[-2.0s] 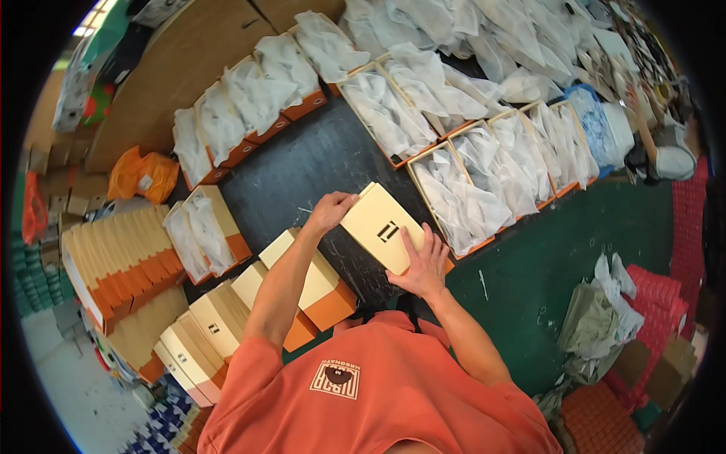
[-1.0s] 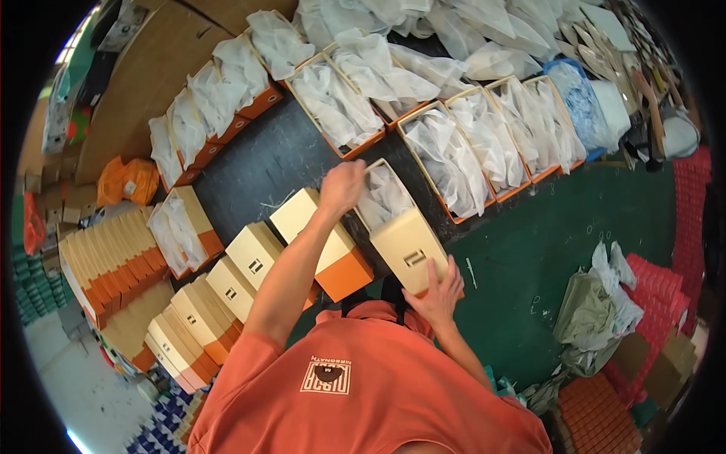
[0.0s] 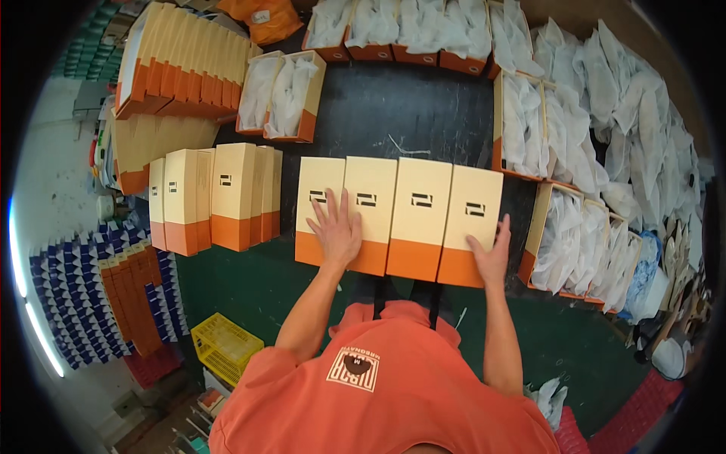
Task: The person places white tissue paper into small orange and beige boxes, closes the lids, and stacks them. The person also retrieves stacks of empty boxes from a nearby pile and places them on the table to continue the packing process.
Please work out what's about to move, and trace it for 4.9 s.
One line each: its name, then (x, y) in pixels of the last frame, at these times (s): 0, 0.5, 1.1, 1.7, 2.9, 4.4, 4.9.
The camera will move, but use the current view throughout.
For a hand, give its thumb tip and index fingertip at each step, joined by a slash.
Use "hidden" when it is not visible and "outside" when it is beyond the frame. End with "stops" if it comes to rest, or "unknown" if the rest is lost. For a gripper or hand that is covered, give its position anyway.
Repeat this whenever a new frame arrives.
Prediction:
orange and beige shoe box: (319, 210) (284, 223) (122, 222) (129, 197) stops
orange and beige shoe box: (368, 213) (339, 227) (148, 214) (145, 195) stops
orange and beige shoe box: (417, 218) (411, 226) (194, 208) hidden hidden hidden hidden
orange and beige shoe box: (470, 225) (449, 230) (207, 211) (170, 197) stops
orange and beige shoe box: (372, 25) (372, 25) (372, 25) (372, 25) (368, 31) (324, 163) (324, 163)
orange and beige shoe box: (420, 27) (420, 27) (420, 27) (420, 27) (420, 27) (414, 126) (427, 172)
orange and beige box lids: hidden hidden (175, 35) (175, 35) (456, 198) (447, 178) (428, 173)
left hand: (354, 214)/(335, 190) (273, 239)/(270, 224) (141, 203)/(156, 197) (129, 140)/(108, 120) (366, 79)/(369, 73) (398, 151)/(412, 135) (420, 115)/(413, 117)
right hand: (470, 238)/(505, 216) (476, 233)/(477, 219) (255, 211)/(268, 192) (240, 198)/(263, 175) (434, 247)/(478, 219) (422, 217)/(466, 188) (405, 195)/(432, 154)

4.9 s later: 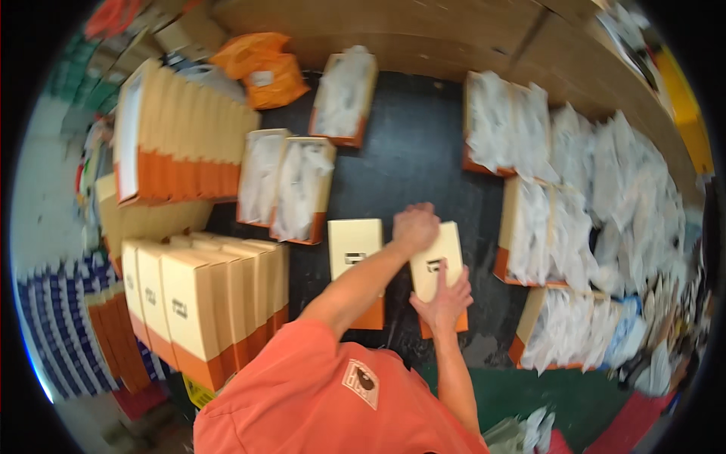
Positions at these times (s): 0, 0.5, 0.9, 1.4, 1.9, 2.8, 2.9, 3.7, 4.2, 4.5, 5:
orange and beige shoe box: (439, 278) (394, 276) (404, 283) (404, 283) (404, 283) (404, 283) (404, 283) (407, 280) (410, 320) (343, 354) (110, 318)
orange and beige shoe box: (524, 233) (524, 233) (524, 233) (514, 224) (491, 310) (463, 318) (463, 318) (463, 318) (457, 321) (418, 369) (132, 328)
orange and beige shoe box: (542, 329) (542, 329) (542, 329) (542, 329) (542, 329) (534, 317) (530, 336) (511, 334) (499, 315) (468, 338) (158, 350)
orange and beige box lids: (134, 131) (135, 125) (375, 242) (547, 357) (482, 354) (533, 359) (505, 371) hidden hidden hidden hidden
left hand: (436, 217)/(428, 215) (163, 164)/(147, 131) (319, 314)/(343, 315) (493, 242)/(486, 215) (478, 272)/(470, 256) (508, 328)/(511, 300) (505, 321)/(511, 297) (424, 285)/(422, 265) (409, 331)/(384, 305) (320, 434)/(277, 397) (113, 317)/(119, 303)
right hand: (416, 296)/(445, 260) (404, 292)/(436, 268) (439, 329)/(416, 306) (518, 386)/(533, 356) (454, 379)/(491, 370) (496, 379)/(535, 373) (477, 388)/(514, 378) (510, 341)/(527, 322) (500, 315)/(509, 299) (480, 318)/(470, 293) (204, 374)/(193, 330)

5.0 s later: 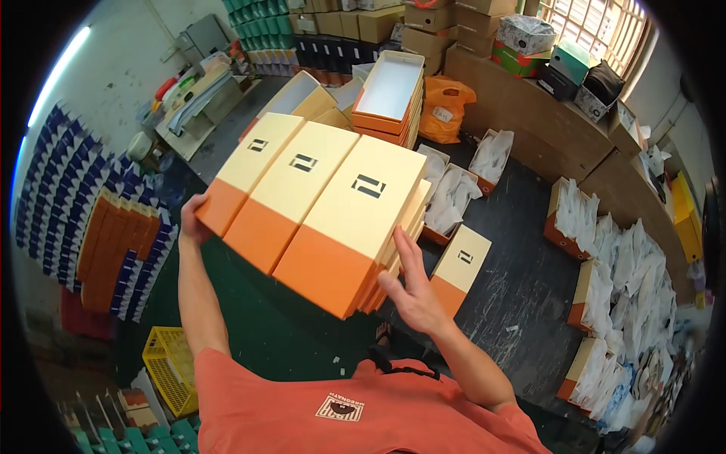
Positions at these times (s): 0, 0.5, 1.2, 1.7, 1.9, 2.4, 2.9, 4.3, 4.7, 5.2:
orange and beige shoe box: (458, 270) (458, 270) (458, 270) (458, 270) (458, 270) (458, 270) (458, 270) (470, 284) (504, 220) (226, 145)
orange and beige shoe box: (451, 202) (453, 202) (456, 203) (510, 237) (525, 286) (526, 308) (509, 292) (507, 296) (452, 266) (272, 172)
orange and beige shoe box: (567, 216) (567, 216) (567, 216) (567, 216) (567, 216) (567, 216) (571, 211) (534, 306) (498, 285) (349, 205)
orange and beige box lids: (388, 91) (400, 86) (530, 327) (533, 316) (556, 325) (517, 310) (534, 310) hidden hidden hidden
left hand: (199, 193)/(216, 188) (327, 322)/(324, 312) (428, 235)/(427, 229) (492, 272)/(498, 265) (507, 341)/(515, 334) (523, 272)/(511, 271) (551, 248)/(556, 239) (462, 287)/(449, 279) (477, 364)/(475, 258) (179, 178)/(197, 169)
right hand: (381, 278)/(404, 229) (378, 124)/(367, 97) (526, 359)/(543, 352) (519, 350)/(546, 331) (545, 354)/(545, 339) (493, 352)/(526, 330) (512, 351)/(541, 326) (530, 311)/(530, 307) (550, 270)/(528, 254) (395, 247)/(407, 203)

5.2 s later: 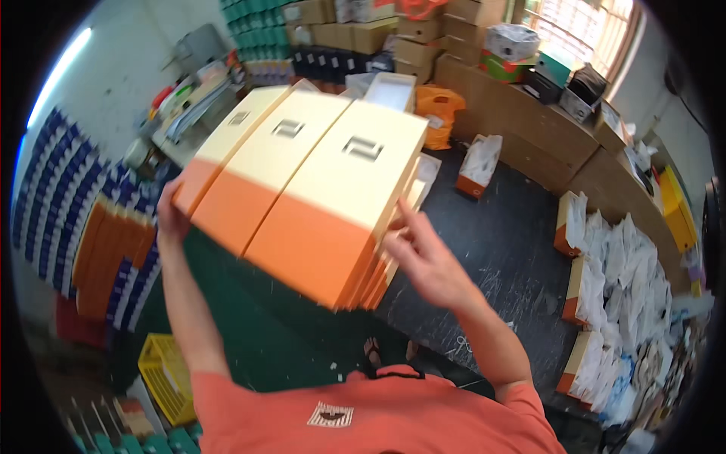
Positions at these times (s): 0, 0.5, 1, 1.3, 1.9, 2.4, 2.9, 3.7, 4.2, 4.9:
orange and beige shoe box: (346, 199) (360, 180) stops
orange and beige shoe box: (411, 186) (411, 186) (411, 186) (411, 186) (497, 248) (515, 239) (463, 308) stops
orange and beige shoe box: (479, 165) (479, 165) (479, 165) (479, 165) (479, 165) (479, 165) (479, 165) (477, 171) (521, 288) (480, 303)
orange and beige box lids: (389, 93) (385, 105) (504, 216) (514, 310) (531, 299) (530, 322) (511, 320) (530, 302) (524, 309) hidden
left hand: (176, 181)/(193, 172) (333, 350)/(327, 346) (423, 316)/(424, 297) (438, 240)/(424, 214) (465, 292)/(470, 273) (483, 236)/(495, 221) (486, 273)/(476, 270) (467, 207)/(470, 198) (517, 253)/(505, 258) (400, 143)/(381, 129)
right hand: (390, 235)/(398, 199) (362, 139)/(356, 121) (517, 253)/(529, 242) (505, 342)/(531, 334) (511, 329)/(537, 309) (511, 349)/(532, 336) (488, 366)/(519, 341) (500, 343)/(528, 321) (503, 348)/(528, 319) (458, 333)/(484, 300)

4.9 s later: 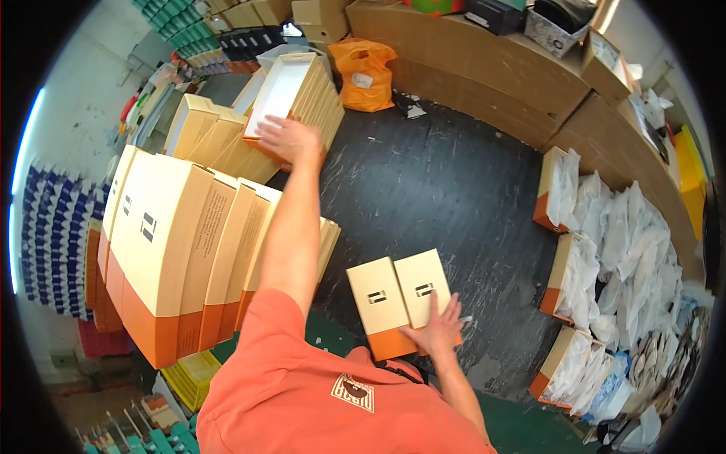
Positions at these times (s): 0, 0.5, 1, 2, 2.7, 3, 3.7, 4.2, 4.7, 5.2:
orange and beige shoe box: (429, 297) (442, 313) (442, 313) (442, 313) (442, 313) (442, 313) (442, 313) (442, 313) (461, 334) (355, 349)
orange and beige shoe box: (571, 280) (571, 280) (556, 261) (524, 350) (522, 346) (511, 337) (511, 337) (511, 337) (494, 335) (271, 233)
orange and beige shoe box: (564, 367) (564, 367) (564, 367) (564, 367) (564, 367) (564, 367) (540, 367) (537, 365) (521, 334) (422, 332)
orange and beige box lids: (280, 100) (529, 223) (570, 376) (534, 349) (529, 344) (555, 375) (554, 366) hidden hidden hidden
left hand: (307, 125)/(279, 116) (489, 256)/(479, 246) (543, 280)/(534, 255) (529, 309)/(516, 305) (524, 303)/(515, 302) (558, 321)/(550, 304) (556, 328)/(546, 327) (532, 315)/(535, 296) (459, 335)/(446, 312) outside/(266, 426)
right hand: (403, 330)/(437, 291) (499, 324)/(493, 299) (547, 395)/(558, 377) (497, 368)/(526, 354) (497, 366)/(526, 350) (511, 399)/(547, 383) (517, 378)/(551, 364) (539, 371)/(560, 358) (523, 342)/(537, 330) (518, 308)/(500, 276)

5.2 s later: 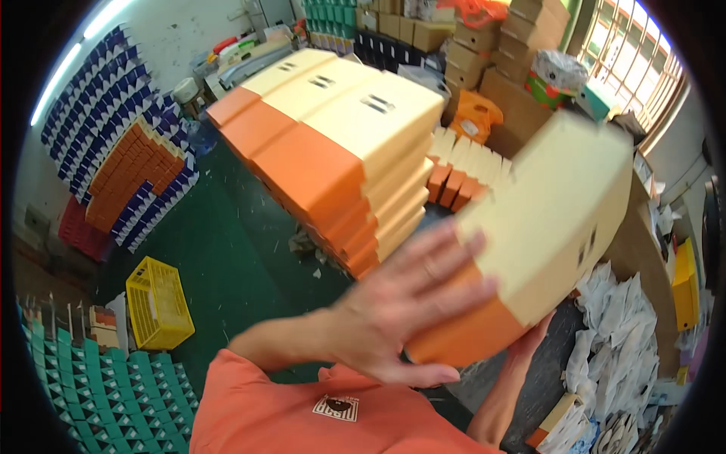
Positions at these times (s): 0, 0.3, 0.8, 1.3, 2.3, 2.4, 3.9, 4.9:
orange and beige shoe box: (533, 238) (216, 8) hidden hidden hidden hidden hidden hidden
orange and beige shoe box: (419, 181) (318, 43) (201, 91) hidden hidden hidden hidden hidden
orange and beige shoe box: (508, 294) (432, 81) (345, 82) (345, 82) hidden hidden hidden hidden
orange and beige shoe box: (575, 263) (575, 263) (575, 263) (575, 263) (541, 299) (516, 325) (475, 368) (475, 368)
orange and beige shoe box: (555, 425) (555, 425) (555, 425) (555, 425) (555, 425) (555, 425) (541, 412) (503, 386)
orange and beige box lids: (489, 190) (489, 190) (489, 190) (503, 264) (532, 379) (514, 364) (513, 438) hidden
left hand: (444, 364)/(482, 273) (167, 48)/(189, 38) (225, 223)/(228, 222) (385, 298)/(385, 291) (511, 314)/(519, 291) (485, 352)/(493, 334) (539, 392)/(542, 377) (493, 202)/(491, 190)
right hand: (553, 316)/(542, 291) (585, 159)/(520, 102) (464, 198)/(501, 184) (507, 296)/(523, 292) (513, 384)/(524, 393) (485, 391)/(520, 389) (490, 452)/(518, 449) (475, 392)/(516, 385)

